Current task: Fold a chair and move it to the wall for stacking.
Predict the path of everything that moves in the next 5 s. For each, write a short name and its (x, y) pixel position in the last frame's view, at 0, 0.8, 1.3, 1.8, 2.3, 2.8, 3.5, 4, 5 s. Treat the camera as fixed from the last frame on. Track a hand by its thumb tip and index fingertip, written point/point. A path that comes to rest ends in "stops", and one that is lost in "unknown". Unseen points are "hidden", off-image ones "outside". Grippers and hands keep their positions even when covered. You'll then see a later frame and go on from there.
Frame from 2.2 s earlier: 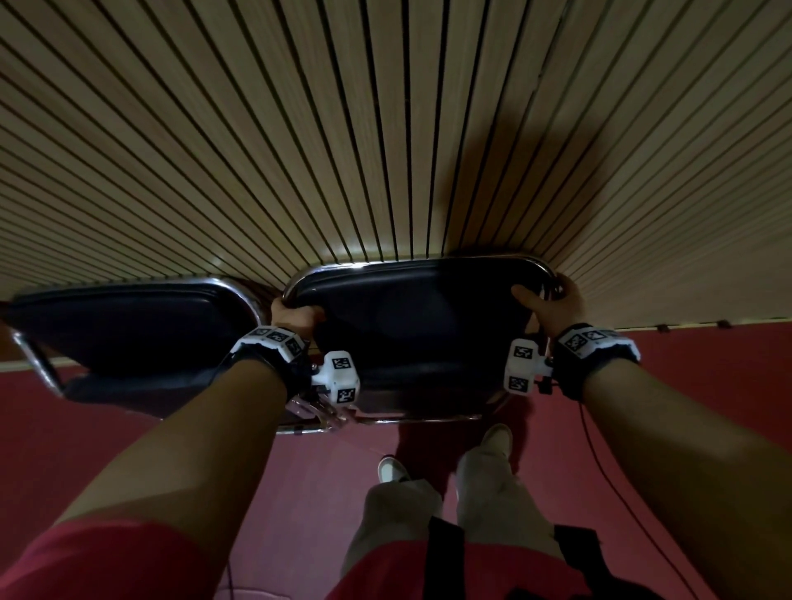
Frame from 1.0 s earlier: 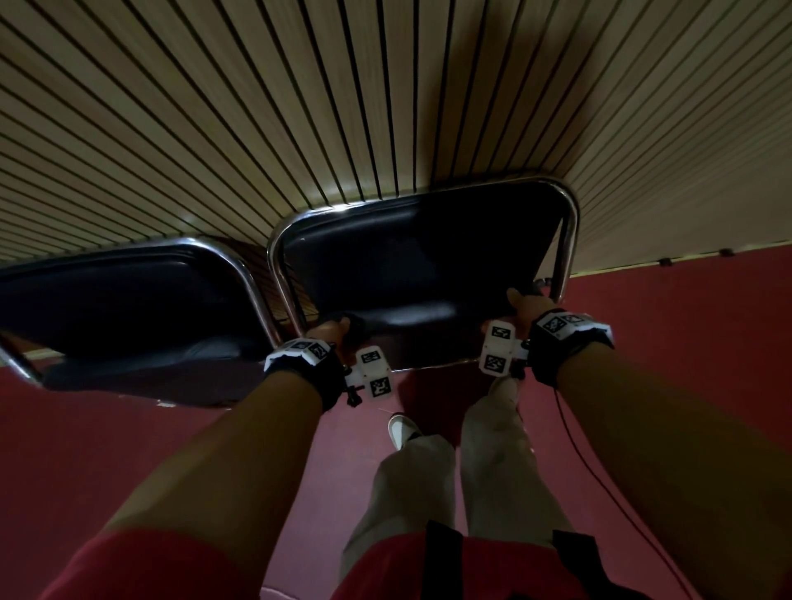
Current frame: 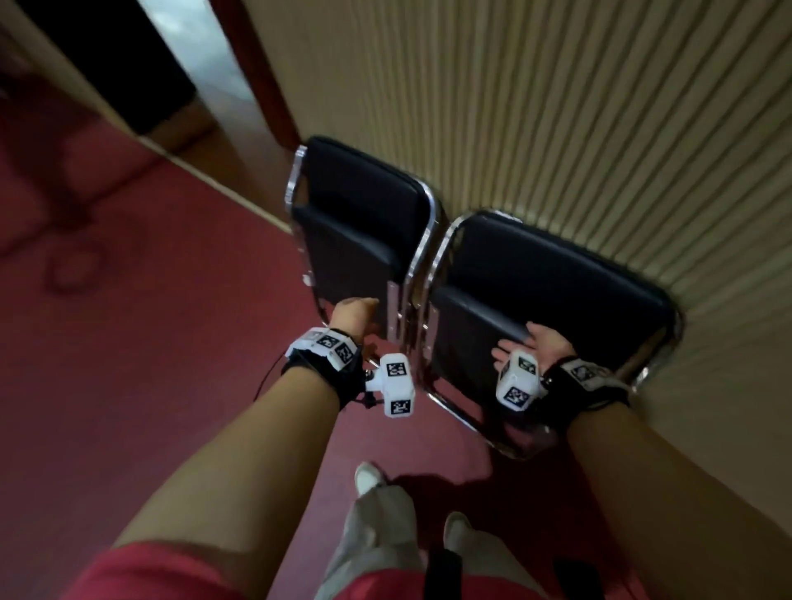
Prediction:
left hand: (379, 306)/(384, 308) outside unknown
right hand: (522, 326)/(516, 339) outside outside outside outside outside outside outside outside

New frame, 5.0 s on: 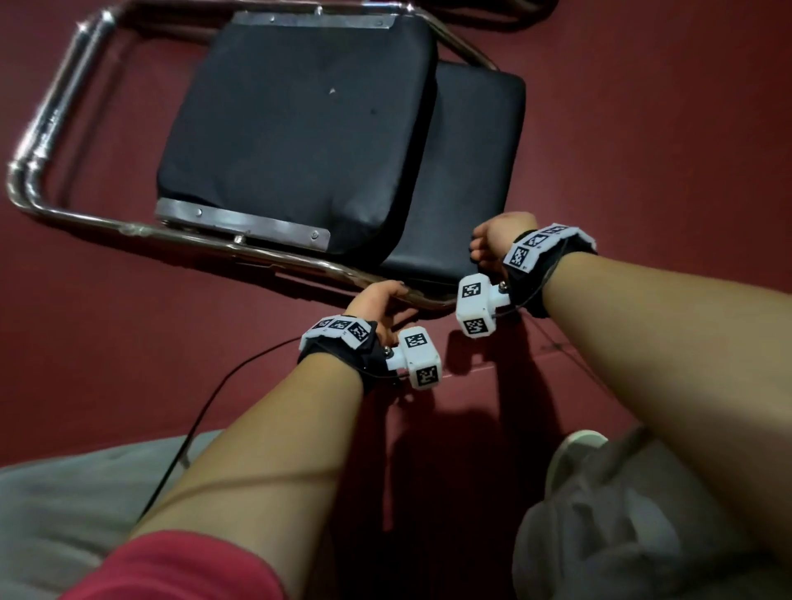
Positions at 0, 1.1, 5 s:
black folding chair with chrome frame: (287, 146) (259, 137) hidden
right hand: (483, 234)/(478, 235) (492, 251)/(482, 259) unknown

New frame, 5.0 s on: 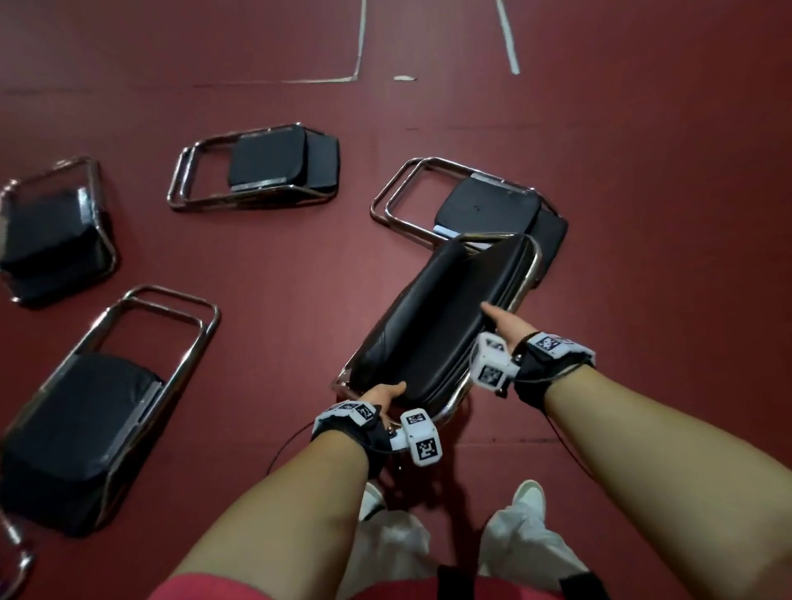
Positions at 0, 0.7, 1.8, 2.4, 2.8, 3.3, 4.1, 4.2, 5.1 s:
black folding chair with chrome frame: (436, 324) (401, 325) (367, 230) (372, 221) (360, 221) (358, 225) (376, 283) (380, 303) outside
left hand: (403, 389)/(387, 407) (350, 389)/(353, 401) (358, 168)/(373, 157) (382, 156)/(410, 144) (371, 161)/(405, 148) (369, 163)/(399, 149) (385, 201)/(415, 182) (393, 220)/(426, 198) outside
right hand: (482, 311)/(468, 325) (404, 329)/(431, 340) (387, 225)/(428, 210) (392, 230)/(432, 224) (383, 242)/(433, 272) (386, 272)/(429, 308) (401, 354)/(433, 406) (400, 386)/(430, 438) outside

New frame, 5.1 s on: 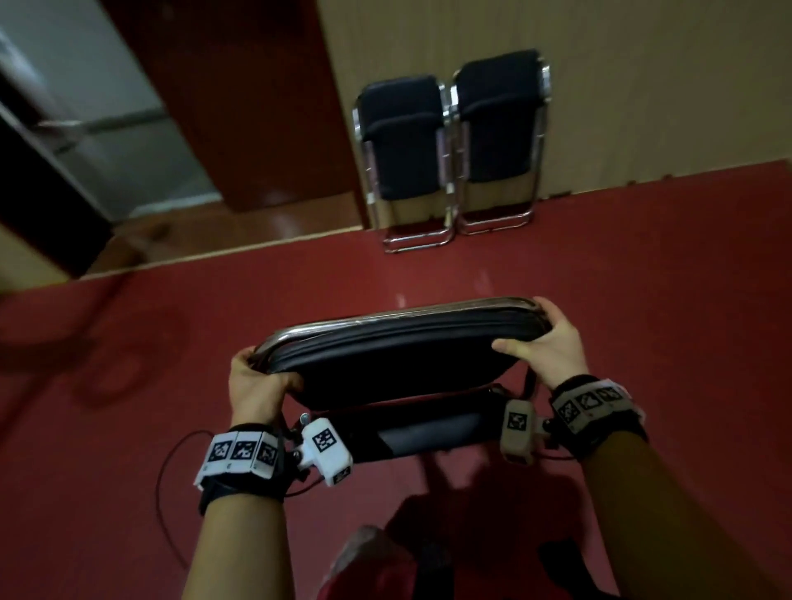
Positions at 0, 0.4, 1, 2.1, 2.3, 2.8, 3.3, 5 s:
black folding chair with chrome frame: (406, 377) (533, 264) (670, 184) (689, 75) (683, 63) (643, 59) (628, 60) (606, 75)
left hand: (298, 385)/(267, 348) (454, 236)/(441, 210) (607, 138)/(589, 123) (642, 60)/(623, 55) (636, 57)/(616, 53) (605, 57)/(582, 59) (595, 58)/(573, 63) (576, 75)/(559, 91)
right hand: (492, 343)/(529, 300) (625, 235)/(679, 218) (774, 149)/outside (750, 43)/(777, 38) (733, 34)/(749, 28) (675, 38)/(687, 35) (655, 48)/(668, 45) (637, 68)/(640, 74)

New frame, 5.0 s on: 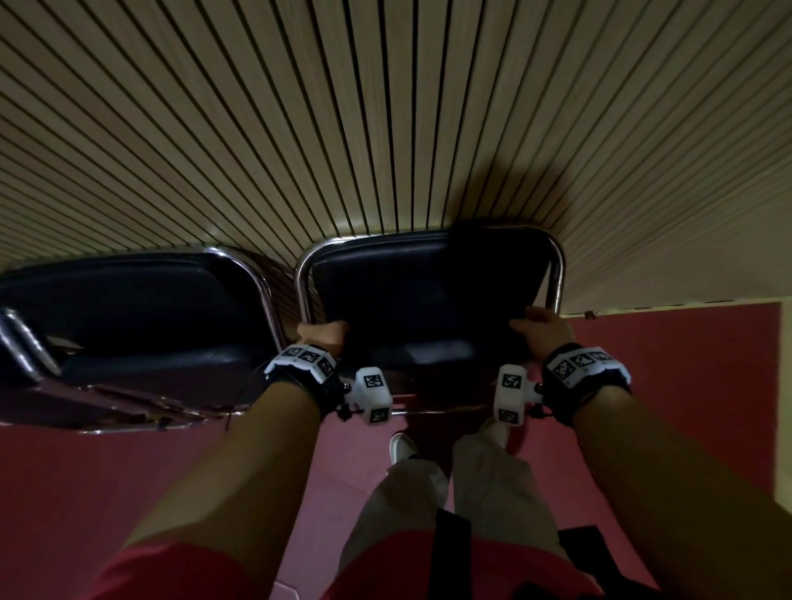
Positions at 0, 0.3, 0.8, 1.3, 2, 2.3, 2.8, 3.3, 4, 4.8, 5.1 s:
left hand: (348, 321)/(320, 329) (359, 361)/(354, 363) unknown
right hand: (505, 323)/(519, 315) (505, 350)/(503, 353) (490, 343)/(494, 330) (477, 313)/(476, 320) outside outside unknown

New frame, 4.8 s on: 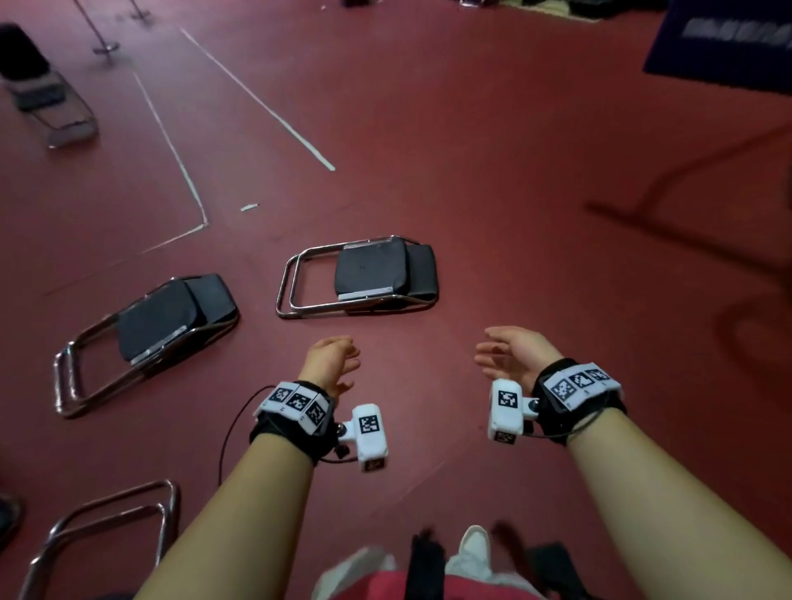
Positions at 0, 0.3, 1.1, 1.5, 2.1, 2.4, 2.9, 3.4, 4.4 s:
black folding chair with chrome frame: (363, 276) (363, 276) (363, 276) (363, 276) (363, 276) (363, 276) (367, 276) (357, 279) (334, 286)
left hand: (353, 344)/(356, 338) (344, 283)/(346, 283) (376, 228)/(377, 231) (396, 257)/(396, 257) (407, 303)/(407, 301) (413, 297)/(414, 302) (407, 300)/(407, 299) (395, 296)/(398, 298) (353, 296)/(354, 297)
right hand: (489, 334)/(485, 335) (445, 267)/(444, 269) (431, 222)/(429, 222) (433, 242)/(431, 241) (426, 298)/(427, 296) (431, 304)/(430, 302) (430, 313)/(430, 312) (431, 299)/(431, 307) (396, 292)/(388, 307)

